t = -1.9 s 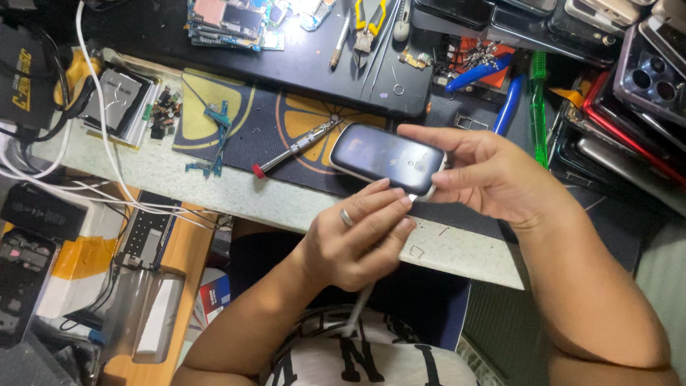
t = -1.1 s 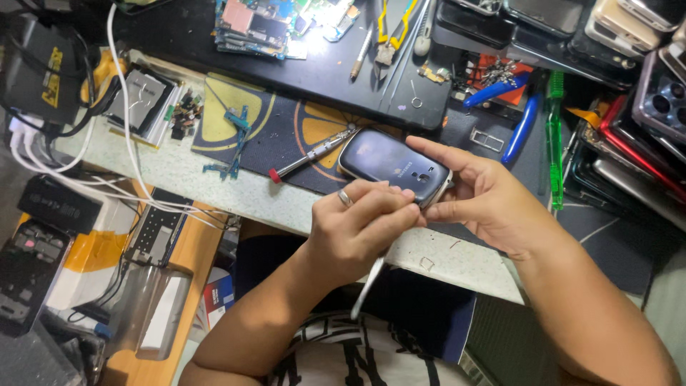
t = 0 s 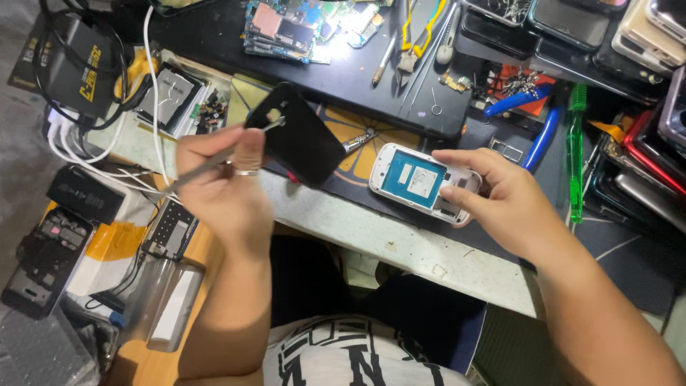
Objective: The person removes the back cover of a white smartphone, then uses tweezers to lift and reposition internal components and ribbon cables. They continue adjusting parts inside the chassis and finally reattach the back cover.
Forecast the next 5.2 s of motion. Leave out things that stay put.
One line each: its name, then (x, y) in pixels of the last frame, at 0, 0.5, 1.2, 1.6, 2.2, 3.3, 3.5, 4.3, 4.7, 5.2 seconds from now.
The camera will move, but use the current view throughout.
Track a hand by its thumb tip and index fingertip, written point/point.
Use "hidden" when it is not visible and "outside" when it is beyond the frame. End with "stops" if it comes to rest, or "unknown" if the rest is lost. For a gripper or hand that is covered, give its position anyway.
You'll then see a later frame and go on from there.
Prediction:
white smartphone: (424, 186) (426, 190) (416, 188) (416, 188) (416, 188) (410, 194) (413, 193) (419, 195) stops
dark phone back cover: (297, 134) (364, 174) (514, 229) (493, 246) (511, 243) stops
metal pry tool: (214, 163) (280, 202) (279, 199) (276, 199) hidden (313, 146) stops
red-capped precision screwdriver: (348, 146) (348, 146) (348, 146) (348, 146) (348, 146) (337, 155) (370, 137) (486, 79) (493, 72) (511, 80)
left hand: (256, 133)/(238, 138) (329, 179)/(314, 180) (329, 180)/(327, 176) (321, 179)/(322, 177) (269, 163)/(266, 143) (333, 166)/(320, 158) (372, 154)/(360, 141) (498, 96)/(497, 40) (496, 95)/(495, 38) (497, 101)/(506, 39)
right hand: (441, 190)/(432, 156) (436, 203)/(444, 160) (525, 269)/(520, 231) (475, 242)/(498, 223) (435, 228)/(439, 194) (440, 230)/(440, 195) (443, 215)/(451, 169) (492, 138)/(506, 127) (496, 139)/(502, 126) (503, 144)/(501, 138)

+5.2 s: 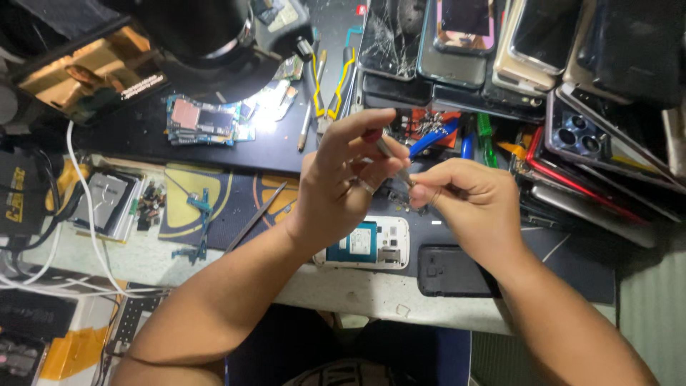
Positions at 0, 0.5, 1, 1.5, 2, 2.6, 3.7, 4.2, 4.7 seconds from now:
red-capped precision screwdriver: (388, 155) (391, 152) (392, 155) (394, 159) (393, 154) (373, 132) (410, 173) (418, 211) (416, 209)
left hand: (394, 163)/(380, 117) (406, 176)/(386, 102) (410, 175)/(383, 113) (421, 188)/(389, 114) (407, 184)/(389, 100) (398, 150)/(349, 86) (406, 183)/(397, 135) (411, 225)/(424, 217) (415, 229)/(419, 194)
right hand: (418, 189)/(416, 184) (415, 185)/(415, 173) (422, 179)/(424, 173) (427, 175)/(424, 173) (445, 162)/(444, 155) (452, 128)/(454, 117) (419, 178)/(425, 174) (439, 199)/(432, 192) (428, 174)/(418, 174)

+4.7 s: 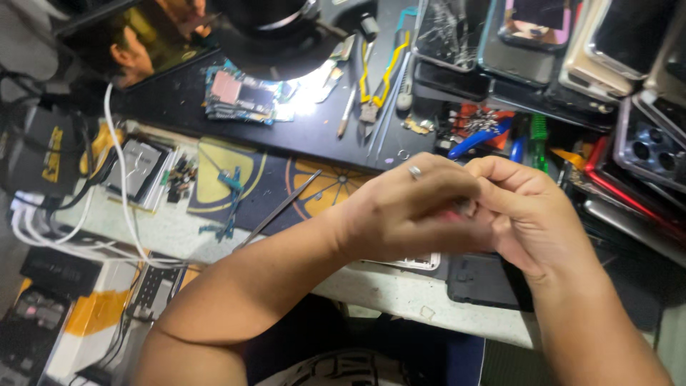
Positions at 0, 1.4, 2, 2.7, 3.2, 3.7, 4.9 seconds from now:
white smartphone: (407, 261) (407, 261) (407, 261) (407, 261) (407, 261) (407, 261) (379, 235)
red-capped precision screwdriver: (459, 211) (441, 137) (443, 144) (418, 128) (414, 129) (425, 189) (358, 187)
left hand: (469, 236)/(483, 200) (464, 165)/(427, 96) (470, 167)/(433, 101) (455, 157)/(390, 90) (447, 155)/(391, 81) (452, 198)/(448, 157) (349, 208)/(353, 179)
right hand: (481, 177)/(469, 175) (486, 161)/(491, 156) (483, 165)/(489, 161) (504, 157)/(509, 156) (482, 166)/(474, 163) (476, 166)/(479, 169) (411, 278)/(399, 225)

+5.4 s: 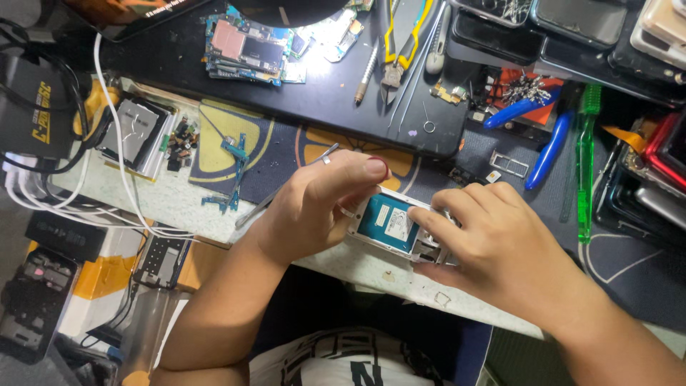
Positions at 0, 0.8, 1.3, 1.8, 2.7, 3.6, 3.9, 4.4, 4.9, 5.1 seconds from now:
white smartphone: (399, 226) (412, 227) (394, 231) (399, 238) (399, 238) (398, 238) (398, 237) (397, 235) (398, 234) (393, 241)
red-capped precision screwdriver: (378, 172) (387, 179) (376, 174) (361, 191) (366, 180) (371, 176) (348, 166) (366, 177) (357, 189) (366, 201)
left hand: (369, 187)/(371, 165) (394, 192)/(394, 170) (388, 184)/(367, 163) (396, 204)/(375, 172) (376, 188)/(363, 164) (378, 189)/(363, 154) (371, 182)/(343, 136) (381, 184)/(365, 156) (379, 208)/(344, 170) (388, 226)/(350, 180)
right hand: (423, 276)/(415, 214) (487, 204)/(499, 188) (411, 256)/(409, 247) (459, 210)/(459, 206) (473, 208)/(482, 201) (421, 253)/(422, 220) (421, 244)/(422, 215) (416, 262)/(419, 215) (413, 247)/(416, 202) (399, 233)/(402, 212)

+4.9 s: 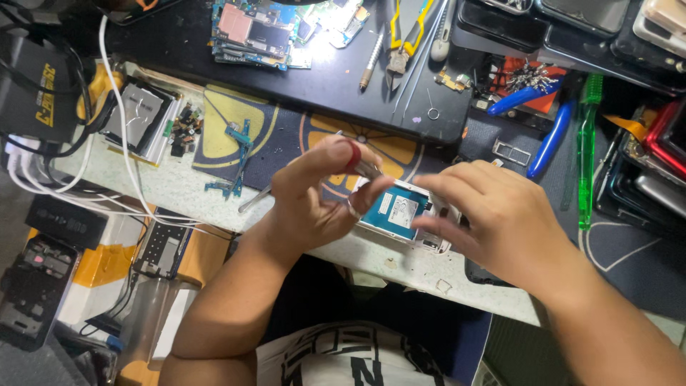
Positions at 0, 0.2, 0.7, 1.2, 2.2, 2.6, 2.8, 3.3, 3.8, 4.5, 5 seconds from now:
white smartphone: (404, 213) (399, 219) (405, 217) (415, 216) (420, 217) (413, 217) (413, 217) (410, 212) stops
red-capped precision screwdriver: (364, 167) (374, 178) (375, 167) (408, 176) (458, 167) (439, 150) (441, 144) (429, 157) (420, 156) (411, 157) (424, 150)
left hand: (385, 188)/(353, 146) (394, 206)/(360, 154) (400, 192)/(351, 143) (412, 190)/(403, 160) (427, 183)/(453, 161) (438, 182)/(437, 145) (440, 184)/(442, 141) (423, 177)/(432, 149) (422, 169)/(428, 139) (426, 185)/(398, 131) (444, 179)/(404, 125)
right hand: (417, 230)/(421, 186) (404, 216)/(407, 195) (412, 211)/(426, 185) (436, 211)/(442, 189) (425, 247)/(431, 188) (423, 244)/(422, 179) (424, 244)/(422, 183) (424, 244)/(420, 180) (428, 243)/(420, 176) (428, 218)/(427, 181) (449, 189)/(456, 171)

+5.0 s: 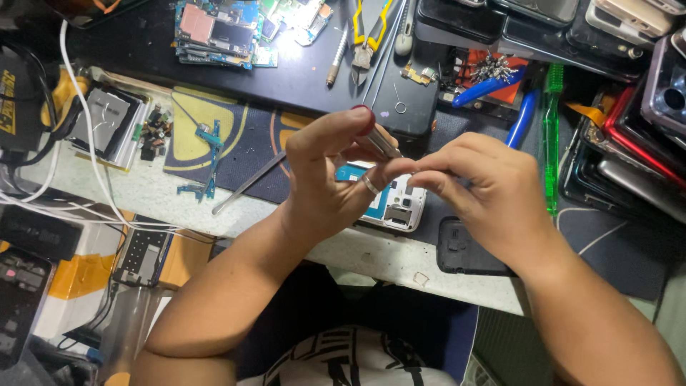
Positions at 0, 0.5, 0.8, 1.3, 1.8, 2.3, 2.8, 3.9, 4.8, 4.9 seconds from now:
white smartphone: (379, 197) (394, 201) (398, 205) (398, 206) (334, 174) (333, 173) (330, 172) (328, 171) (407, 207) (406, 206)
red-capped precision screwdriver: (381, 140) (429, 156) (440, 161) (459, 155) (464, 167) (462, 162) (459, 157) (466, 160) (445, 155) (447, 151)
left hand: (405, 170)/(356, 115) (426, 176)/(422, 146) (427, 182)/(445, 155) (437, 201)/(458, 152) (444, 215)/(475, 169) (451, 197)/(470, 157) (446, 187)/(453, 148) (442, 197)/(467, 161) (445, 181)/(457, 143) (440, 173)/(454, 135)
right hand: (413, 180)/(419, 162) (425, 222)/(433, 177) (422, 225)/(438, 184) (420, 223)/(450, 198) (420, 217)/(458, 202) (421, 216)/(446, 200) (417, 220)/(434, 196) (418, 219)/(427, 209) (417, 223)/(435, 200) (419, 221)/(438, 196)

